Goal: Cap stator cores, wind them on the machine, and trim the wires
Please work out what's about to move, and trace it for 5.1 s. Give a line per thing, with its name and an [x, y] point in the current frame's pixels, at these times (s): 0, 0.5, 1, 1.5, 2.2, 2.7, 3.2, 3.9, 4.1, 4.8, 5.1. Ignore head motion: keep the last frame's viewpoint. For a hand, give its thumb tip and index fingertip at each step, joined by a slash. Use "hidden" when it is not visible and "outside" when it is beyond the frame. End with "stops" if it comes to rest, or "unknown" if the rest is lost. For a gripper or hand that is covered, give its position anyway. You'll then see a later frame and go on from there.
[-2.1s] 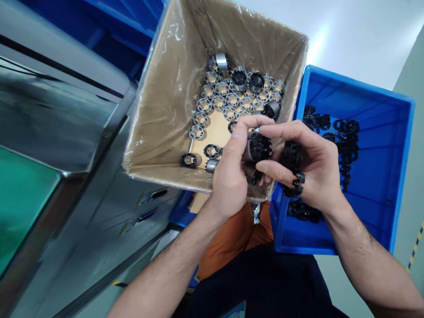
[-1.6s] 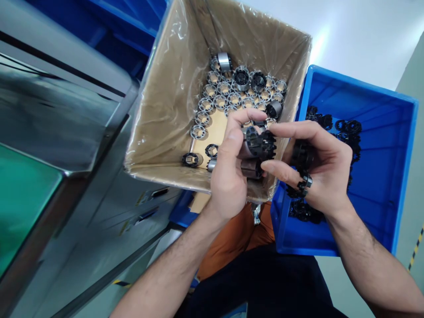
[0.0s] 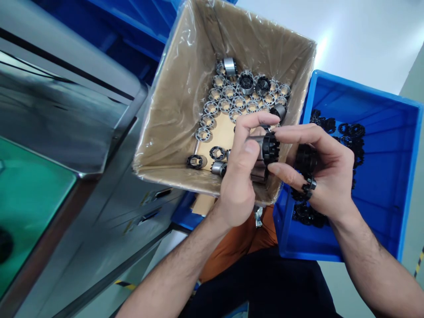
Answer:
first bunch of silver stator cores: hidden [259, 152] [264, 152] [262, 155] [266, 156] [257, 154] [258, 156] [265, 160] [269, 161] [266, 151] [265, 149]
first bunch of black plastic end caps: [305, 161] [306, 161] [307, 163] [305, 160] [308, 162] [304, 162] [306, 164] [307, 166] [311, 164] [313, 169] [321, 167]
right hand: [262, 171]/[271, 144] [259, 172]/[268, 147] [260, 172]/[273, 151] [260, 168]/[274, 141] [260, 171]/[280, 150] [257, 173]/[262, 143] [264, 171]/[267, 144] [263, 181]/[271, 148] [266, 178]/[272, 144] [267, 177]/[276, 158] [283, 159]/[275, 146]

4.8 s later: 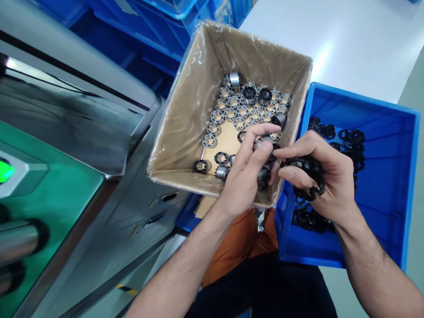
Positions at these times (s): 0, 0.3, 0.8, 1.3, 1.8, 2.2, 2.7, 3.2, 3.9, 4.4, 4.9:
first bunch of silver stator cores: [265, 156] [265, 154] [263, 156] [264, 157] [240, 164] [248, 156] [253, 155] [258, 161] [265, 164] [248, 147] [262, 158]
first bunch of black plastic end caps: [306, 172] [312, 171] [309, 169] [308, 169] [298, 162] [301, 163] [311, 169] [302, 168] [301, 168] [285, 156] [272, 159]
left hand: [267, 137]/[277, 138] [263, 135]/[276, 139] [251, 139]/[277, 139] [257, 144]/[280, 146] [249, 173]/[248, 161] [265, 155]/[250, 132] [243, 131]/[265, 152] [254, 147]/[274, 143] [266, 157]/[284, 155] [248, 125]/[254, 127] [253, 136]/[273, 145]
right hand: [264, 179]/[273, 163] [278, 163]/[272, 152] [267, 171]/[274, 139] [262, 172]/[271, 150] [288, 160]/[283, 156] [283, 166]/[289, 159] [266, 184]/[281, 165] [255, 184]/[271, 151] [252, 183]/[275, 162] [278, 166]/[263, 142] [260, 179]/[266, 149]

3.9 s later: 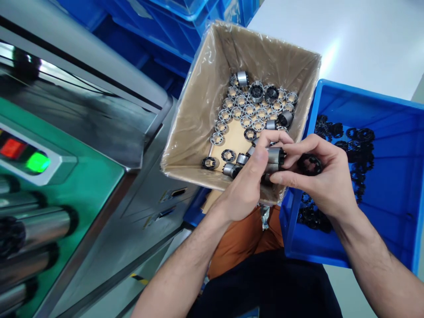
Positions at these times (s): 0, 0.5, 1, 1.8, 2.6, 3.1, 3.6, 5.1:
first bunch of silver stator cores: [273, 160] [257, 143] [270, 154] [255, 160] hidden hidden hidden hidden
first bunch of black plastic end caps: [309, 164] [293, 152] [279, 155] hidden hidden hidden hidden hidden
second bunch of silver stator cores: hidden hidden hidden hidden [225, 135] [252, 122] [268, 161] [268, 164]
second bunch of black plastic end caps: hidden hidden hidden hidden [305, 190] [314, 184] [326, 168] [298, 167]
left hand: [274, 152]/[291, 151] [257, 121]/[262, 124] [261, 132]/[281, 142] [264, 156]/[258, 146] [253, 139]/[228, 140] [265, 128]/[255, 124] [273, 125]/[276, 144] [274, 139]/[287, 151]
right hand: [261, 178]/[282, 158] [286, 161]/[272, 138] [268, 175]/[274, 145] [318, 167]/[324, 161] [309, 204]/[298, 190] [311, 193]/[308, 181] [308, 183]/[313, 159] [271, 177]/[275, 158]

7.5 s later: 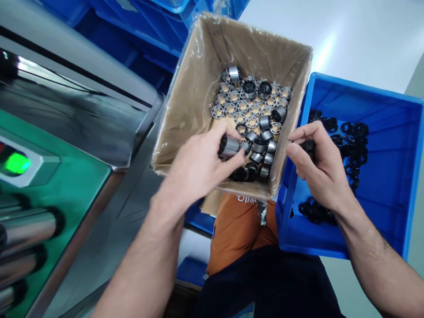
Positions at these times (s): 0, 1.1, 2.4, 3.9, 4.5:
second bunch of silver stator cores: [230, 148] [261, 153] [258, 141] [260, 151] hidden
second bunch of black plastic end caps: [307, 150] [275, 156] [284, 159] [274, 147] hidden
left hand: [254, 153]/[244, 146] [250, 131]/[275, 147] [253, 112]/[268, 130] [278, 144]/[281, 139] [229, 120]/[221, 107]
right hand: [281, 150]/[281, 142] [260, 175]/[265, 149] [281, 156]/[274, 141] [277, 146]/[263, 147] [284, 216]/[284, 194]

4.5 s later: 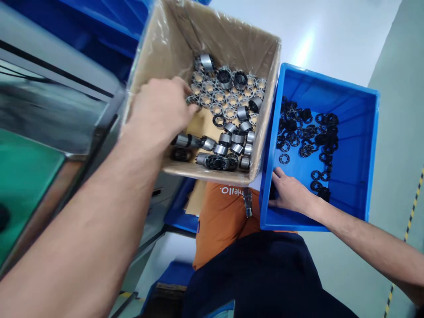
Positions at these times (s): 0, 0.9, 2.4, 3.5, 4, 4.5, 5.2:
third bunch of silver stator cores: [190, 99] [204, 85] [221, 136] [239, 150] [227, 137] [236, 143] [234, 145]
third bunch of black plastic end caps: [274, 189] [288, 168] [275, 140] [265, 151] [269, 146] [269, 149] [268, 150]
left hand: [202, 111]/[193, 99] [216, 87]/[201, 88] [199, 115]/[235, 130] [242, 138]/[258, 137] [228, 111]/[239, 112] [238, 126]/[254, 132] [234, 134]/[257, 126]
right hand: [266, 204]/[266, 184] [283, 163]/[279, 160] [248, 148]/[254, 122] [234, 169]/[244, 145] [239, 159]/[244, 130] [235, 160]/[244, 139] [234, 161]/[243, 138]

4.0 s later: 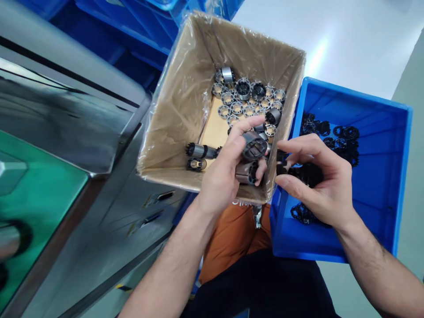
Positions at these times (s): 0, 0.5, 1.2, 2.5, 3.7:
third bunch of silver stator cores: [250, 155] [260, 163] [258, 165] [254, 161] [260, 163]
left hand: [256, 131]/[263, 127] [265, 146]/[277, 150] [261, 155]/[283, 145] [272, 143]/[264, 145] [252, 144]/[273, 140]
right hand: [265, 183]/[271, 151] [258, 181]/[270, 160] [257, 182]/[270, 161] [269, 177]/[274, 161] [261, 179]/[270, 156]

